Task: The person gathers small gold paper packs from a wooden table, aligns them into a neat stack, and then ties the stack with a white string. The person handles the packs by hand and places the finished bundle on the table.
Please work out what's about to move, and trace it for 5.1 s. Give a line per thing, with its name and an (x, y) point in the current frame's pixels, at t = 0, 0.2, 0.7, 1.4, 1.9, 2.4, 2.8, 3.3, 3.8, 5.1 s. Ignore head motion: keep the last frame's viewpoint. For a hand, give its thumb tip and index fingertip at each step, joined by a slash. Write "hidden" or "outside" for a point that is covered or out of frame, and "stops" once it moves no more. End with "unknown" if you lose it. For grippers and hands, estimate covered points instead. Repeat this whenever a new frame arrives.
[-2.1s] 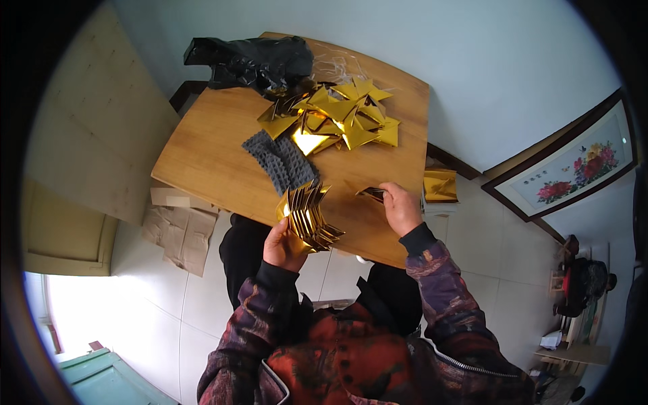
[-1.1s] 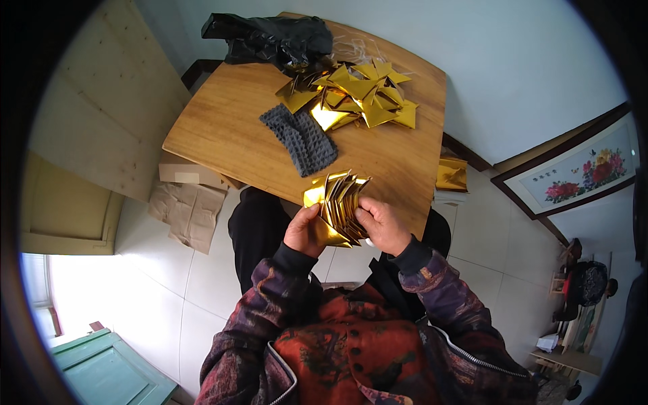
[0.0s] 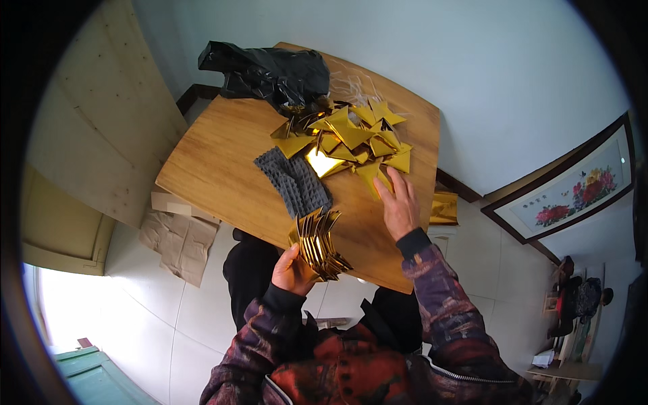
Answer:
stack of folded gold paper packs: (319, 245) (326, 241) (328, 246) (316, 247) (326, 247) (326, 250) (314, 247) (328, 243) (332, 248) (316, 245)
folded gold paper pack: (375, 176) (361, 222) (349, 246) hidden hidden hidden hidden hidden hidden hidden
folded gold paper pack: (342, 154) (342, 154) (342, 154) (342, 162) (356, 237) (345, 248) hidden hidden hidden hidden
folded gold paper pack: (322, 162) (322, 162) (322, 162) (322, 162) (322, 162) (322, 162) (319, 161) (358, 234) (353, 248) hidden
left hand: (292, 246)/(312, 235) (304, 243)/(325, 233) (299, 247)/(323, 237) (284, 248)/(305, 237) (295, 247)/(319, 237) (293, 249)/(318, 241) (282, 248)/(302, 238) (293, 245)/(318, 235) (299, 249)/(323, 240) (283, 247)/(307, 233)
right hand: (388, 197)/(377, 181) (380, 240)/(364, 227) (359, 264)/(349, 254) (363, 169)/(362, 170) (379, 262)/(381, 263) (363, 268)/(363, 268) (333, 160)/(336, 168) (371, 243)/(373, 247) (356, 260)/(364, 264) (385, 238)/(381, 234)

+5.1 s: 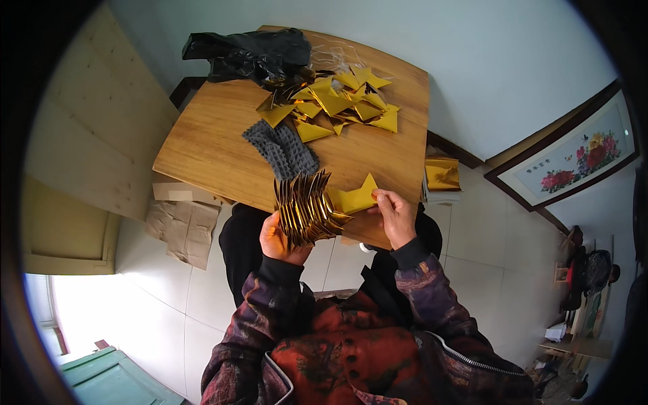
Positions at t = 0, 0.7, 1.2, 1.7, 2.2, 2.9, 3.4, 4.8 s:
stack of folded gold paper packs: (306, 209) (308, 205) (305, 204) (312, 206) (315, 196) (350, 172) (369, 195) (369, 198)
left hand: (274, 213)/(296, 198) (274, 212)/(298, 195) (271, 211)/(292, 194) (274, 210)/(296, 195) (309, 204)/(307, 187) (352, 209)/(326, 158) (285, 133)/(268, 109) (335, 155)/(334, 146)
right hand: (377, 199)/(374, 196) (343, 217)/(343, 205) (323, 226)/(323, 215) (339, 190)/(334, 195) (318, 211)/(315, 195) (353, 198)/(350, 183) (385, 186)/(377, 181) (381, 214)/(379, 190)

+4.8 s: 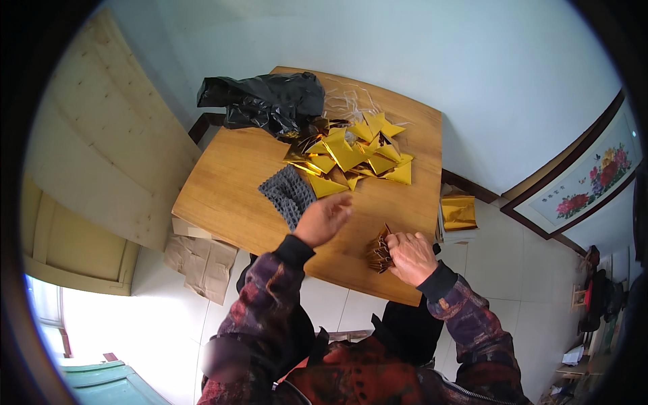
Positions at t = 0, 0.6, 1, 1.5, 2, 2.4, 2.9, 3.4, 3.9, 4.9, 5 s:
stack of folded gold paper packs: (383, 251) (379, 255) (378, 250) (373, 256) (373, 257) (370, 259) (386, 262) (383, 266) (380, 266) (362, 280) (362, 280)
folded gold paper pack: (344, 152) (343, 151) (365, 208) (383, 240) hidden hidden hidden hidden hidden hidden hidden
left hand: (349, 211)/(348, 201) (337, 156)/(323, 150) (350, 212)/(340, 210) (357, 249)/(362, 241) (354, 250)/(366, 239) (350, 270)/(367, 237) (372, 172)/(369, 155) (377, 167)/(368, 160) (382, 162)/(374, 155) (348, 268)/(373, 239) (347, 268)/(372, 240)
right hand: (394, 266)/(392, 243) (392, 265)/(378, 219) (390, 263)/(389, 223) (385, 269)/(377, 232) (391, 258)/(372, 235) (385, 267)/(383, 246) (403, 259)/(404, 255) (397, 256)/(396, 254) (392, 269)/(392, 251) (377, 270)/(375, 265) (378, 269)/(375, 264)

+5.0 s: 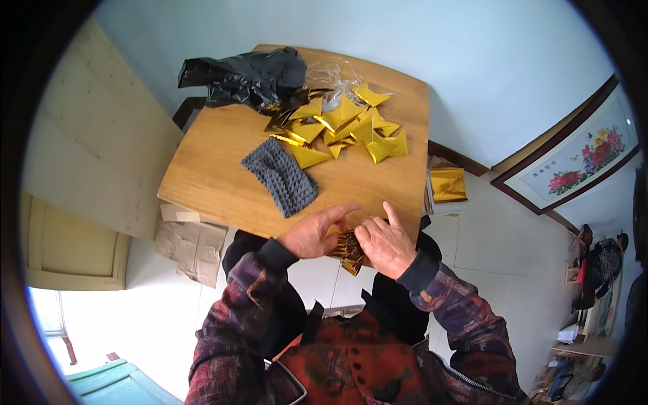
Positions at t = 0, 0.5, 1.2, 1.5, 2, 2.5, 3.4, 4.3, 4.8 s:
stack of folded gold paper packs: (349, 250) (357, 244) (363, 244) (358, 240) (361, 232) (346, 231) (362, 229) (361, 222) (358, 228)
folded gold paper pack: (381, 149) (381, 149) (377, 158) (358, 200) (355, 218) hidden hidden hidden hidden
left hand: (333, 238)/(358, 207) (348, 184)/(354, 173) (358, 156)/(354, 162) (353, 211)/(353, 208) (334, 241)/(343, 206) (361, 252)/(345, 209) (352, 249)/(341, 212) (369, 240)/(340, 201) (352, 247)/(340, 207)
right hand: (365, 238)/(363, 233) (373, 234)/(370, 228) (380, 237)/(373, 227) (368, 253)/(370, 225) (371, 249)/(371, 223) (363, 237)/(359, 221) (371, 257)/(393, 197) (360, 241)/(376, 206) (359, 247)/(375, 211)

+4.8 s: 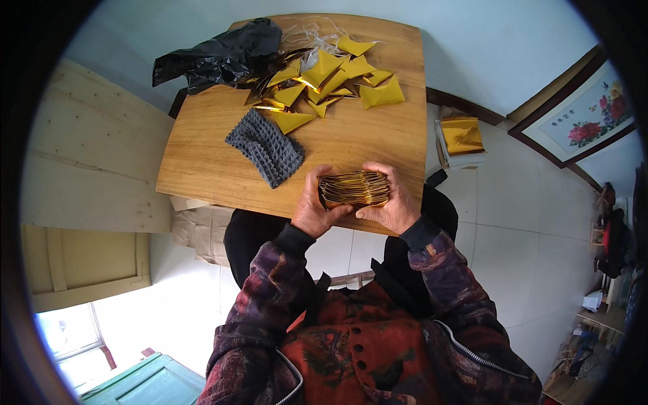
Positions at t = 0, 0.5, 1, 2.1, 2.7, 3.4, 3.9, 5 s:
left hand: (351, 211)/(332, 168) (354, 212)/(334, 178) (352, 206)/(333, 176) (359, 205)/(336, 175) (355, 206)/(337, 175) (350, 198)/(331, 169) (350, 198)/(327, 169) (348, 211)/(326, 184)
right hand: (356, 210)/(370, 169) (362, 208)/(370, 177) (361, 206)/(370, 172) (355, 217)/(349, 172) (378, 215)/(388, 152) (362, 195)/(368, 163) (359, 195)/(366, 165) (354, 214)/(361, 186)

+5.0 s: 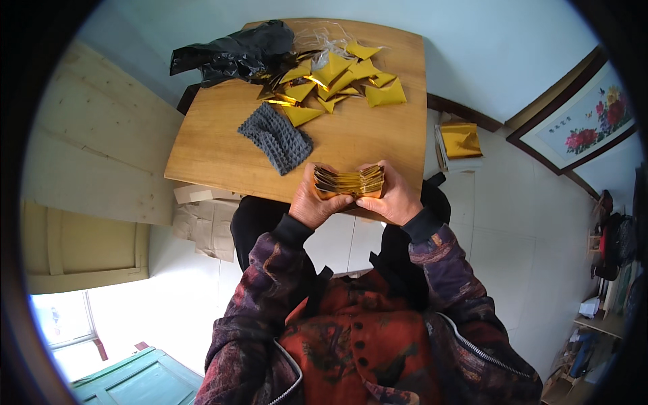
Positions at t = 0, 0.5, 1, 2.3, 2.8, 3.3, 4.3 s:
stack of folded gold paper packs: (349, 182) (348, 216) (360, 215) (355, 172) (349, 162) stops
left hand: (352, 199)/(332, 174) (335, 221)/(317, 189) (356, 225)/(317, 185) (352, 195)/(338, 177) (353, 181)/(339, 163) (353, 182)/(340, 164) (367, 177)/(342, 162)
right hand: (358, 201)/(364, 177) (359, 224)/(353, 209) (380, 227)/(370, 210) (360, 202)/(356, 174) (354, 181)/(350, 169) (345, 191)/(345, 174) (332, 196)/(331, 141)

